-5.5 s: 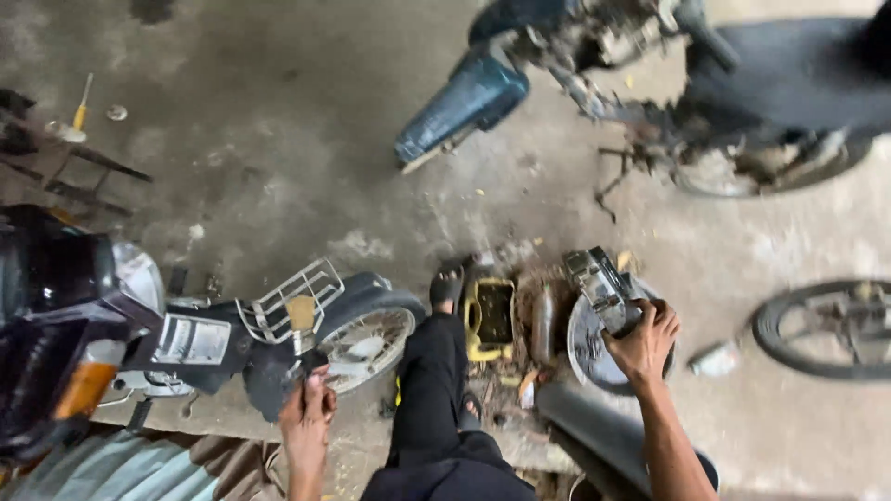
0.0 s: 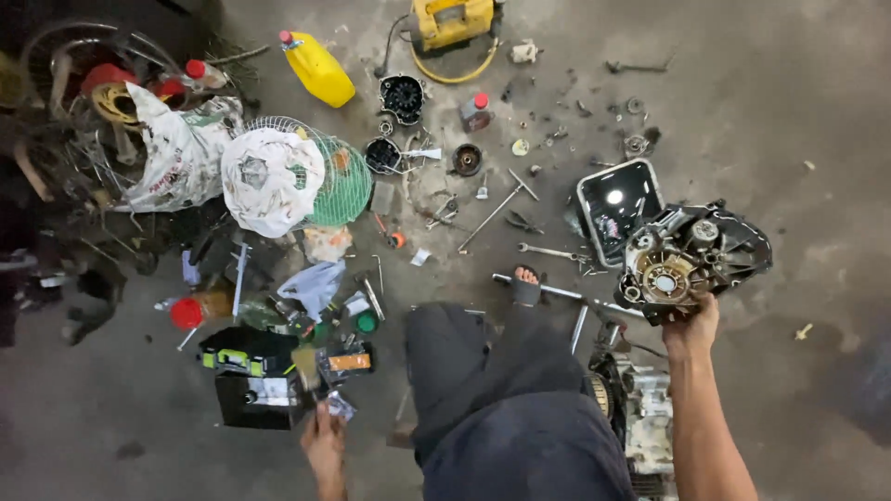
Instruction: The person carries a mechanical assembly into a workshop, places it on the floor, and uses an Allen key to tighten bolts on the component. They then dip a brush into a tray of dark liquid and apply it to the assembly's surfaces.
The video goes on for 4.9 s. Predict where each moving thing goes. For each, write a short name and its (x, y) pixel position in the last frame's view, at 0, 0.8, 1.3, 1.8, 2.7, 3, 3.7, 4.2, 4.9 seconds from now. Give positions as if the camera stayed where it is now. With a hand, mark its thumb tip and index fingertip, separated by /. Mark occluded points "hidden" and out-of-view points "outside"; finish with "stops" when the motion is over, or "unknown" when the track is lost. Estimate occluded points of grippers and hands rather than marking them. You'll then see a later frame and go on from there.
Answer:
metal engine crankcase cover: (692, 257) (561, 232) (555, 214) (530, 216) (506, 325) (503, 383) outside outside outside
small paintbrush: (312, 379) (449, 232) (493, 189) (501, 170) (501, 181) stops
air blow gun with coiled hose: hidden hidden hidden hidden hidden hidden (528, 361) (534, 360) outside
left hand: (323, 408)/(329, 402) (450, 230)/(449, 234) (491, 198)/(489, 198) (501, 178)/(497, 175) (510, 237)/(507, 229) (524, 331)/(525, 320) (519, 367)/(523, 353) (526, 368)/(529, 357) outside
right hand: (692, 294)/(696, 291) (554, 244)/(555, 247) (547, 233)/(554, 232) (528, 229)/(545, 233) (510, 343)/(519, 339) (501, 394)/(521, 395) outside outside outside

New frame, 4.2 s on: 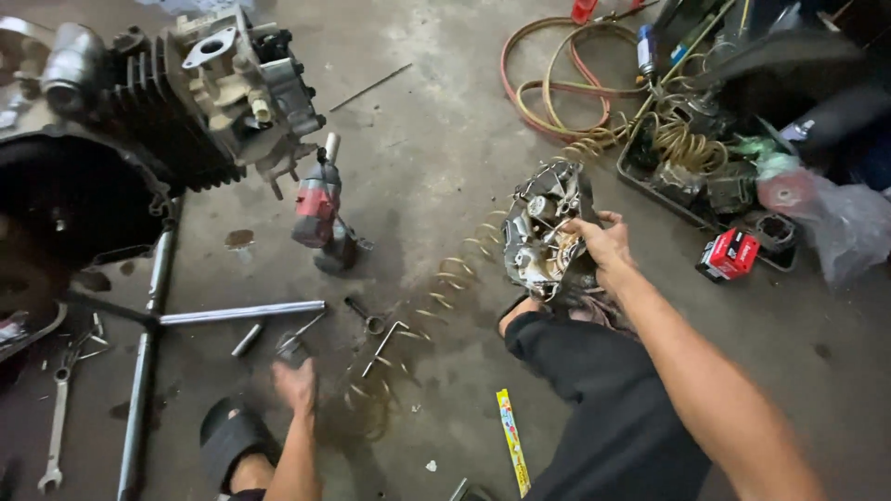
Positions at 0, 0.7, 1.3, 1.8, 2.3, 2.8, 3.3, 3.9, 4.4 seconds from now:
metal engine crankcase cover: (546, 230) (780, 162) (482, 275) (461, 274) (460, 277) (464, 278) (460, 276) (464, 277) (470, 280)
air blow gun with coiled hose: (292, 351) (670, 413) (431, 357) (447, 342) (442, 344) (436, 344) (458, 349) (474, 343) (486, 363)
left hand: (312, 359)/(293, 362) (669, 446)/(677, 450) (442, 350)/(435, 336) (451, 329)/(450, 334) (450, 335)/(450, 345) (443, 334)/(442, 340) (462, 339)/(463, 337) (478, 335)/(478, 332) (489, 352)/(489, 347)
right hand: (565, 226)/(596, 217) (815, 175)/(859, 166) (486, 263)/(518, 256) (456, 289)/(484, 269) (464, 283)/(486, 277) (464, 283)/(491, 275) (454, 289)/(481, 267) (463, 290)/(493, 264) (467, 289)/(507, 259)

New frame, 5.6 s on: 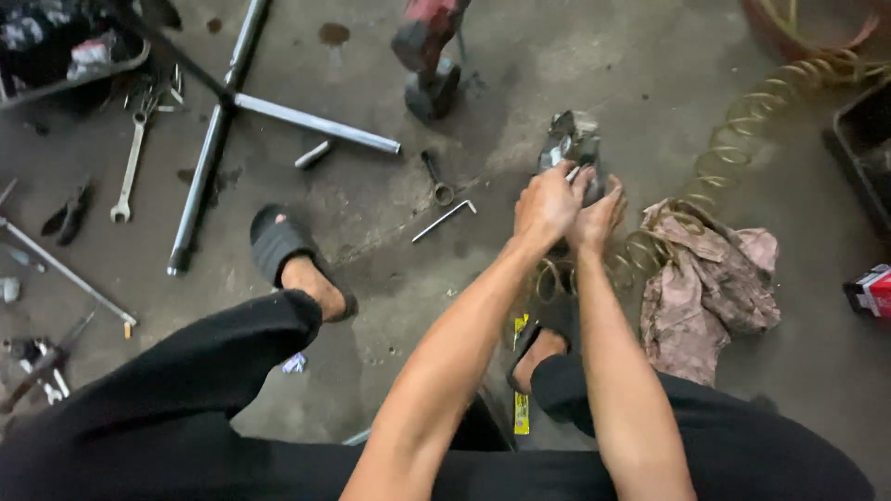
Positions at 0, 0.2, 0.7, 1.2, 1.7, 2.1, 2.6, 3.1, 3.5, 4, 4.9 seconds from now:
metal engine crankcase cover: (571, 153) (581, 157) (567, 154) (565, 156) (568, 174) (568, 172) (566, 172) (562, 171) (561, 174) (527, 171) (543, 172)
air blow gun with coiled hose: (571, 175) (569, 164) (592, 146) (586, 147) (585, 145) (591, 166) (585, 182) (588, 187) (605, 196) (589, 244) (488, 170)
left hand: (587, 170)/(575, 167) (589, 170)/(575, 168) (609, 152)/(589, 148) (605, 155)/(583, 149) (603, 149)/(584, 144) (610, 181)/(584, 182) (610, 193)/(590, 184) (595, 203)/(582, 195) (627, 212)/(607, 202) (604, 263)/(588, 242) (506, 162)/(494, 152)
right hand: (575, 186)/(613, 176) (566, 189)/(608, 178) (543, 192)/(587, 179) (532, 198)/(582, 181) (515, 198)/(581, 178) (517, 207)/(571, 187) (522, 213)/(564, 194) (518, 212)/(543, 207) (518, 210)/(540, 212) (497, 219)/(531, 201) (519, 219)/(567, 192)

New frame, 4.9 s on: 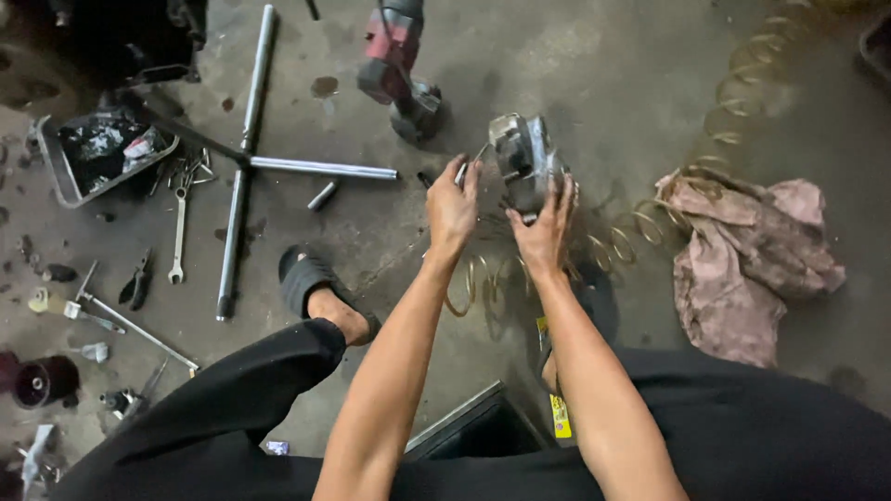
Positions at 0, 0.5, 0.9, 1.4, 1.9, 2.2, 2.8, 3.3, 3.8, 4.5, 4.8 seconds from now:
metal engine crankcase cover: (523, 164) (533, 161) (544, 166) (534, 169) (525, 167) (523, 169) (527, 170) (537, 170) (527, 169) (524, 173) (532, 170)
air blow gun with coiled hose: (461, 173) (477, 159) (485, 222) (484, 239) (507, 244) (509, 255) (504, 250) (507, 231) (492, 187) (487, 183) (499, 200)
left hand: (474, 161)/(465, 155) (493, 157)/(488, 151) (493, 208)/(502, 210) (486, 228)/(499, 231) (508, 234)/(522, 237) (509, 242)/(519, 245) (503, 237)/(518, 247) (506, 214)/(527, 232) (484, 170)/(506, 177) (484, 172)/(500, 187) (499, 186)/(508, 207)
right hand: (510, 214)/(551, 178) (517, 209)/(563, 173) (542, 211)/(578, 168) (538, 210)/(572, 164) (528, 213)/(564, 170) (523, 213)/(562, 173) (528, 213)/(574, 172) (543, 208)/(576, 167) (529, 213)/(558, 174) (524, 215)/(558, 175) (536, 212)/(571, 171)

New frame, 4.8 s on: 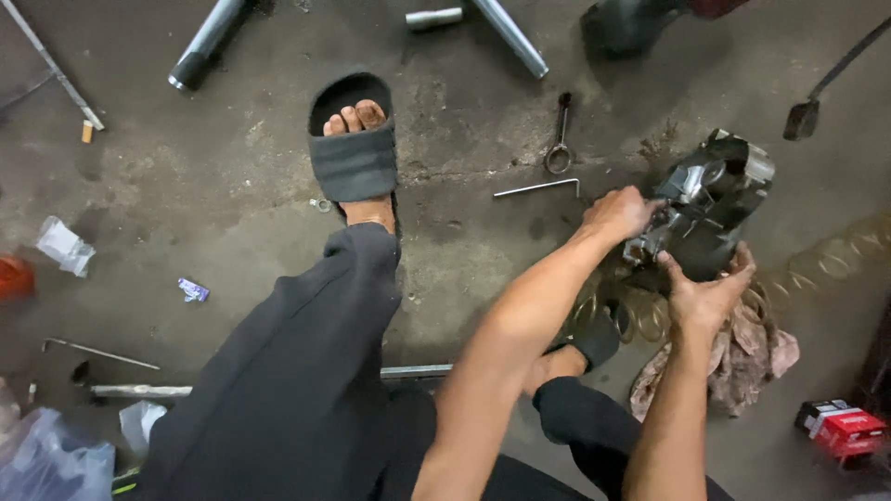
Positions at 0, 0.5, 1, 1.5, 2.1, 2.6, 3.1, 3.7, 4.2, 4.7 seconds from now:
air blow gun with coiled hose: (643, 206) (678, 173) (686, 148) (671, 146) (682, 176) (671, 217) (694, 193) (696, 182) (702, 145) (684, 140)
left hand: (666, 199)/(639, 216) (707, 161)/(692, 163) (718, 137)/(703, 136) (707, 134)/(704, 169) (710, 178)/(697, 192) (697, 220)/(670, 234) (720, 187)/(718, 199) (731, 175)/(725, 182) (731, 141)/(716, 153) (715, 135)/(703, 160)
right hand: (667, 249)/(740, 244) (666, 249)/(738, 243) (665, 248)/(740, 241) (676, 251)/(746, 241) (680, 256)/(744, 242) (693, 266)/(748, 247) (691, 268)/(747, 249) (680, 267)/(753, 252) stops

